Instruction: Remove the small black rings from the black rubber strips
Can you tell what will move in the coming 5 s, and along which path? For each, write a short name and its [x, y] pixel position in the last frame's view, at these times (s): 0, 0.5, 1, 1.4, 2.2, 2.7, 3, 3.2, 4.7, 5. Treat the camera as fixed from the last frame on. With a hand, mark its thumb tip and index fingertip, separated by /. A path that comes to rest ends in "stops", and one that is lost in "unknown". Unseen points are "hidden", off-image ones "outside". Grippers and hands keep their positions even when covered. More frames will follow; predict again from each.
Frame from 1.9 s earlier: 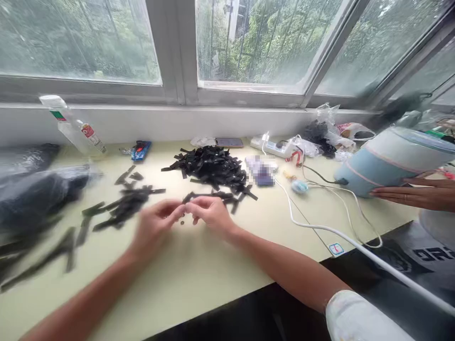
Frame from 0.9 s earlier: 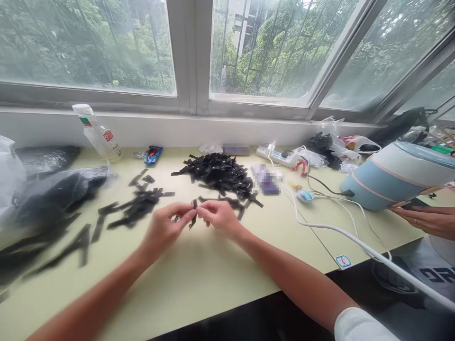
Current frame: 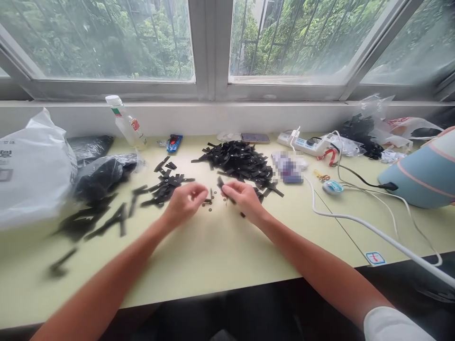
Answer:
black rubber strip: [222, 186] [221, 190] [219, 191] [218, 199] [217, 205] [217, 205] [216, 199] [215, 193] [220, 190] [223, 190]
left hand: [209, 193]/[210, 196] [207, 202]/[216, 205] [210, 202]/[212, 208] [215, 200]/[218, 202] [211, 202]/[217, 204] [213, 205]/[212, 208] [210, 196]/[207, 200] [186, 186]/[187, 188] [203, 192]/[206, 181] [204, 198]/[208, 197]
right hand: [223, 188]/[223, 194] [220, 192]/[221, 198] [220, 193]/[220, 199] [218, 198]/[216, 203] [219, 204]/[215, 206] [218, 206]/[213, 209] [220, 201]/[220, 206] [223, 197]/[223, 203] [224, 190]/[224, 194] [231, 186]/[234, 189]

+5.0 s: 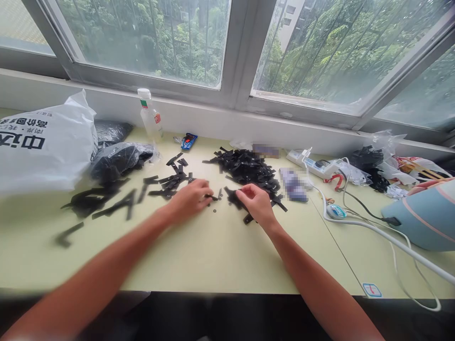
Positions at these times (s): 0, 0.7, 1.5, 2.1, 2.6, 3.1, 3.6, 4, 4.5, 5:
black rubber strip: hidden hidden hidden [179, 168] [183, 166] [223, 199] [225, 202] [222, 199] [218, 204] [222, 205]
left hand: [211, 198]/[214, 197] [193, 185]/[201, 167] [181, 184]/[188, 174] [175, 176]/[183, 167] [187, 168]/[186, 170] [223, 201]/[223, 200] [223, 205]/[227, 203] [218, 202]/[222, 201] [222, 208]/[222, 210] [221, 209]/[224, 211]
right hand: [238, 191]/[240, 194] [235, 195]/[233, 192] [233, 198]/[231, 193] [233, 198]/[230, 194] [235, 196]/[231, 195] [224, 203]/[223, 200] [228, 205]/[225, 205] [229, 203]/[224, 196] [223, 206]/[220, 206] [228, 210]/[223, 213]

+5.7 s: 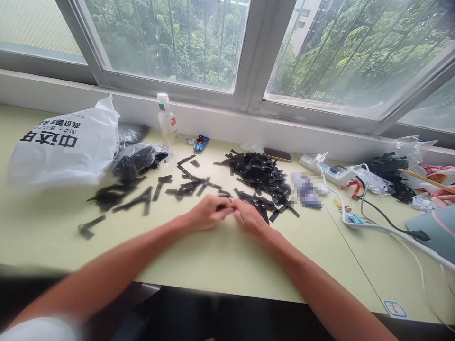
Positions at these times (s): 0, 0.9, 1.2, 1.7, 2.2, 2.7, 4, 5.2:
black rubber strip: [229, 206] [227, 190] [226, 189] [231, 190] [239, 193] [231, 195] [228, 204] [225, 202]
left hand: [233, 212]/[231, 217] [222, 189]/[222, 192] [226, 190]/[225, 190] [231, 195]/[230, 195] [217, 193]/[218, 193] [227, 197]/[224, 195] [227, 200]/[222, 205] [225, 201]/[222, 204]
right hand: [237, 211]/[234, 216] [235, 192]/[230, 187] [232, 193]/[227, 188] [240, 189]/[231, 194] [240, 190]/[237, 190] [234, 197]/[230, 195] [229, 203]/[224, 200] [228, 202]/[224, 202]

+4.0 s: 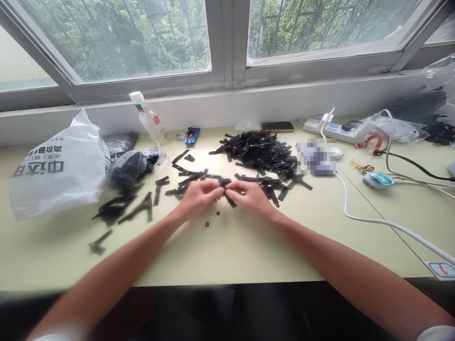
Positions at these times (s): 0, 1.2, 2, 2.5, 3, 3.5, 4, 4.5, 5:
black rubber strip: [227, 194] [223, 192] [223, 181] [224, 183] [223, 182] [224, 189] [220, 194] [240, 169] hidden
left hand: [224, 190]/[222, 195] [222, 191]/[221, 195] [225, 203]/[233, 203] [221, 201]/[224, 205] [220, 193]/[223, 191] [221, 195]/[226, 192] [219, 198]/[217, 202] [218, 192]/[224, 181] [220, 193]/[222, 195]
right hand: [227, 192]/[222, 191] [226, 191]/[222, 193] [231, 186]/[231, 189] [230, 189]/[228, 192] [226, 193]/[222, 193] [226, 196]/[222, 198] [225, 200]/[221, 202] [247, 174]/[242, 172] [228, 194]/[226, 189]

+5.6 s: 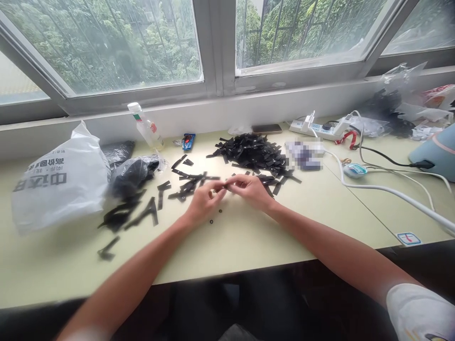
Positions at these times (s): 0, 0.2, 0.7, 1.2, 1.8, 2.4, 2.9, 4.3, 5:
left hand: [226, 190]/[228, 185] [226, 189]/[225, 185] [227, 190]/[227, 190] [225, 193]/[223, 198] [223, 201]/[221, 209] [216, 197]/[220, 201] [220, 199]/[222, 203] [222, 191]/[221, 191] [223, 193]/[223, 190]
right hand: [228, 186]/[225, 185] [229, 185]/[226, 183] [228, 185]/[227, 183] [227, 191]/[224, 193] [230, 197]/[230, 203] [226, 199]/[224, 201] [225, 196]/[217, 188] [225, 191]/[224, 190] [223, 190]/[224, 192]

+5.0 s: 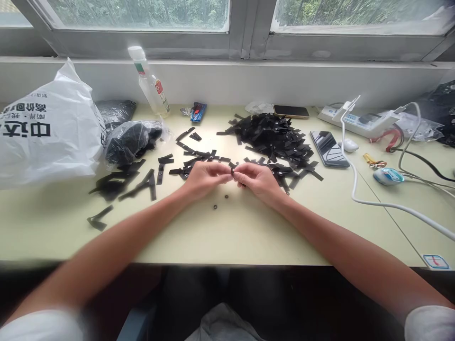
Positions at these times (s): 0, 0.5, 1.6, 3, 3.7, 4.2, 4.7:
black rubber strip: [233, 172] [231, 168] [244, 157] [232, 171] stops
left hand: [233, 178]/[233, 174] [230, 173]/[231, 172] [235, 180]/[239, 182] [231, 168]/[232, 169] [233, 170]/[232, 174] stops
right hand: [235, 175]/[234, 176] [237, 172]/[236, 174] [247, 160]/[248, 161] [235, 174]/[230, 177] [235, 174]/[234, 180] stops

